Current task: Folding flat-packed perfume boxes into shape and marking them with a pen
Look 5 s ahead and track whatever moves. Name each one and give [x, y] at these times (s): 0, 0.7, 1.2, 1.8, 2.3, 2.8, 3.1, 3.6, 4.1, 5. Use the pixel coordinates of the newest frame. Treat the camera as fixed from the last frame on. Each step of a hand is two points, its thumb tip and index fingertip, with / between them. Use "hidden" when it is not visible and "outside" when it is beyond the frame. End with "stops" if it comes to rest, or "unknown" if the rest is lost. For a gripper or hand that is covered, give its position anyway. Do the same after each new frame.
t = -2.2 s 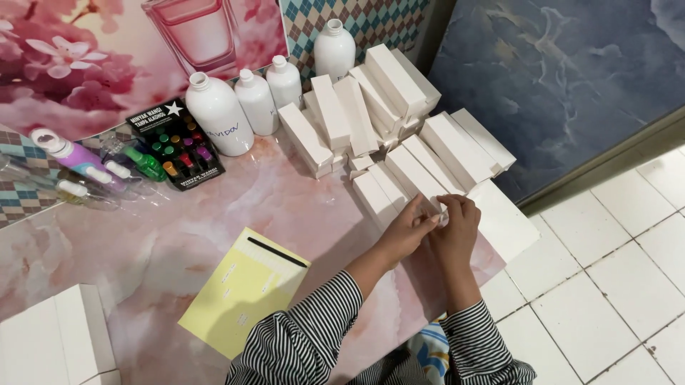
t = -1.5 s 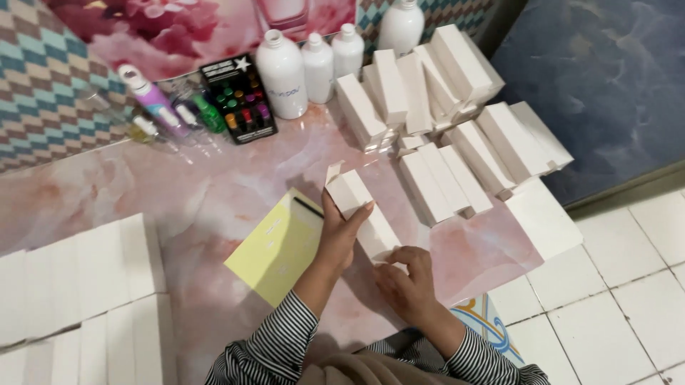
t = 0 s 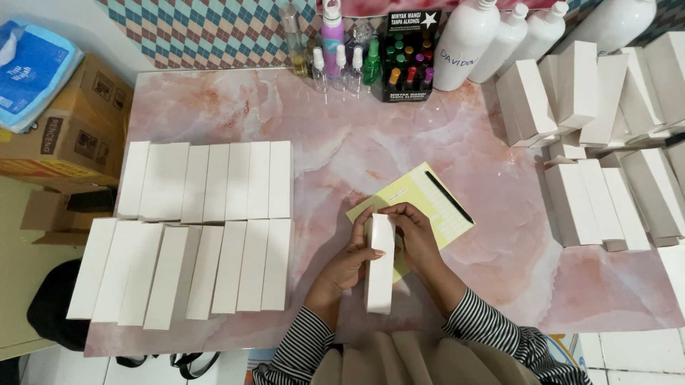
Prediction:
white cardboard perfume box: [380, 263] [377, 269] [379, 272] [421, 209] [365, 243] [368, 257] [374, 260] [392, 230] [358, 251] [404, 217]
left hand: [383, 253]/[372, 208] [373, 248]/[366, 223] [375, 247]/[366, 228] [363, 237]/[372, 211] [349, 219]/[367, 206] [371, 237]/[371, 210] [372, 238]/[367, 205] [370, 234]/[378, 213] [345, 209]/[368, 211] [356, 221]/[371, 204]
right hand: [391, 214]/[385, 213] [372, 236]/[375, 217] [373, 235]/[375, 223] [462, 202]/[475, 203] [369, 293]/[362, 267] [372, 241]/[378, 212] [374, 238]/[374, 211] [419, 201]/[419, 196] [349, 305]/[358, 258] [424, 220]/[437, 205]

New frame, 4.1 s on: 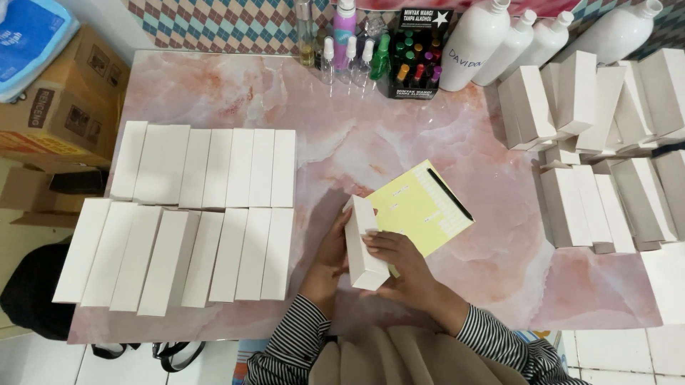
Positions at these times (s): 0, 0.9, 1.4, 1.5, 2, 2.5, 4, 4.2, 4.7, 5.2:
white cardboard perfume box: [365, 243] [411, 211] [377, 254] [376, 247] [364, 245] [362, 243] [375, 242] [376, 241] [377, 246] [379, 249]
left hand: [351, 201]/[374, 204] [361, 214]/[375, 198] [363, 218]/[371, 197] [358, 214]/[369, 196] [374, 222]/[379, 198] [364, 215]/[378, 209] [374, 227]/[386, 203] [374, 220]/[376, 195] [375, 226]/[378, 201] [376, 232]/[377, 204]
right hand: [355, 295]/[367, 249] [433, 214]/[447, 199] [372, 252]/[376, 229] [373, 243]/[374, 224] [384, 232]/[397, 192] [377, 245]/[375, 217] [387, 235]/[376, 218] [380, 260]/[362, 242] [393, 235]/[389, 208] [387, 230]/[400, 214]

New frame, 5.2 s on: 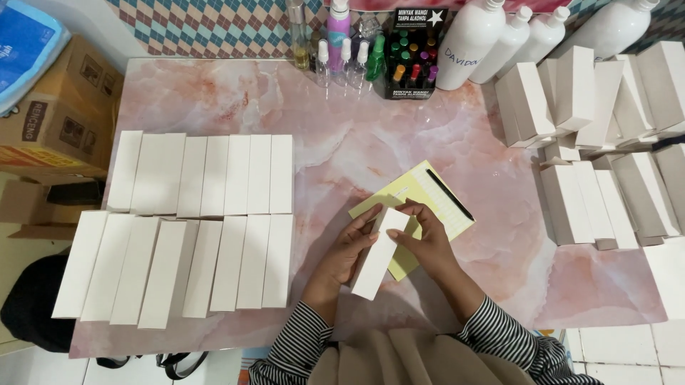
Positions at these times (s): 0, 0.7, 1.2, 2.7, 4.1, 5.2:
white cardboard perfume box: [380, 252] [380, 248] [379, 252] [392, 228] [366, 264] [405, 217]
left hand: [376, 236]/[377, 207] [377, 232]/[377, 202] [377, 234]/[377, 206] [354, 218]/[375, 219] [370, 215]/[388, 208] [350, 211]/[365, 207]
right hand: [388, 234]/[400, 217] [381, 246]/[406, 201] [404, 206]/[407, 212] [413, 214]/[428, 197] [370, 250]/[377, 214] [426, 224]/[449, 207]

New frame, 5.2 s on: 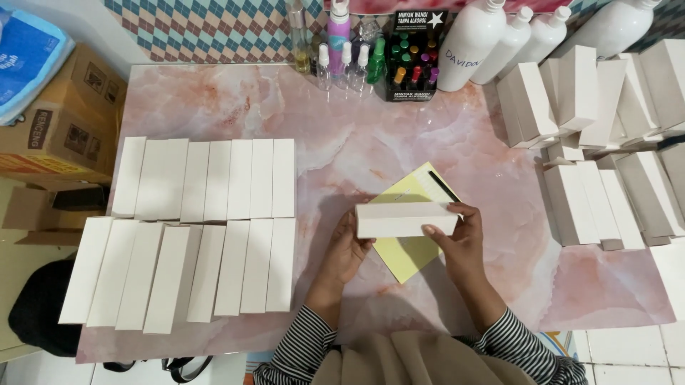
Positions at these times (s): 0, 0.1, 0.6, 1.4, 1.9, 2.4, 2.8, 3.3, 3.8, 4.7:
white cardboard perfume box: [407, 219] [396, 218] [378, 241] [394, 233] [405, 226] [371, 208] [371, 208] [372, 209] [374, 211] [372, 225]
black pen: [448, 192] [448, 192] [448, 192] [448, 192] [448, 192] [450, 194] [482, 211] [455, 240] [474, 218] [470, 222]
left hand: [351, 215]/[366, 210] [334, 213]/[355, 202] [362, 225]/[378, 216] [358, 218]/[365, 201] [374, 241]/[378, 209] [358, 213]/[372, 205] [358, 216]/[372, 210] [358, 218]/[371, 210] [360, 220]/[373, 211] [382, 242]/[379, 225]
right hand: [428, 226]/[450, 209] [412, 240]/[440, 229] [382, 254]/[379, 230] [399, 257]/[422, 246] [405, 238]/[451, 196] [463, 212]/[463, 198] [485, 210]/[484, 199] [436, 221]/[442, 212] [443, 203]/[450, 207] [433, 209]/[445, 212]

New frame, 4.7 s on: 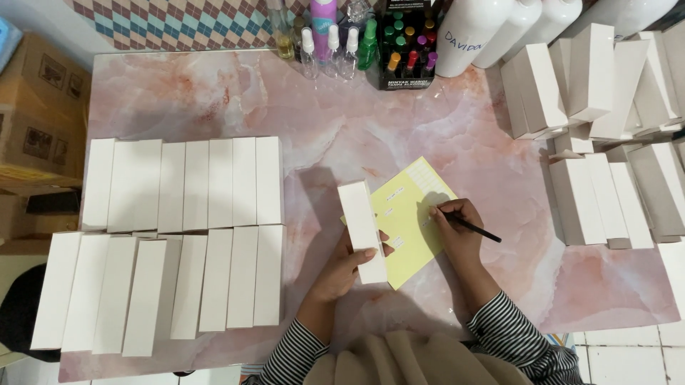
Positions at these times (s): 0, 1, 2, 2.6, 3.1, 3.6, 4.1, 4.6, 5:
white cardboard perfume box: [363, 232] [361, 230] [360, 233] [363, 232] [363, 232] [376, 239] [388, 247] [381, 245] [372, 239]
left hand: [373, 252]/[371, 230] [369, 235]/[372, 220] [364, 233]/[372, 212] [369, 233]/[371, 222] [370, 234]/[372, 222] [383, 256]/[378, 227] [394, 283]/[395, 237] [380, 255]/[388, 230] [370, 236]/[375, 215]
right hand: [429, 209]/[442, 213] [429, 209]/[441, 213] [432, 206]/[444, 213] [448, 201]/[460, 214] [442, 205]/[452, 219] stops

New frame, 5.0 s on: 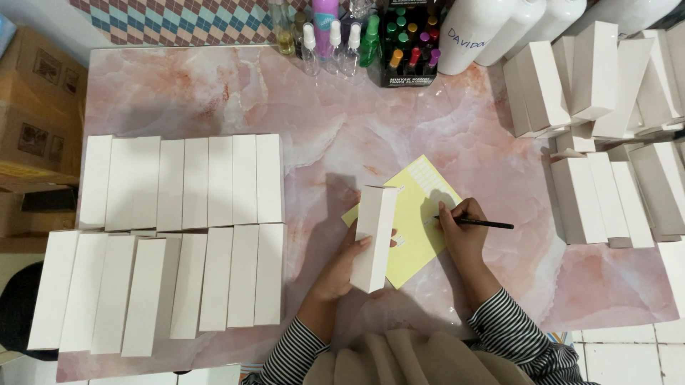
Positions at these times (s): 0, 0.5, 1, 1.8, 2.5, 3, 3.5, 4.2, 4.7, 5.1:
left hand: [371, 235]/[376, 214] [388, 255]/[379, 223] [387, 251]/[385, 223] stops
right hand: [441, 203]/[453, 218] [441, 203]/[452, 219] [440, 203]/[450, 218] [444, 202]/[452, 217] [447, 203]/[454, 217] [448, 202]/[455, 216] [450, 202]/[458, 216] [457, 200]/[464, 216] [450, 201]/[456, 215] [449, 200]/[457, 215]

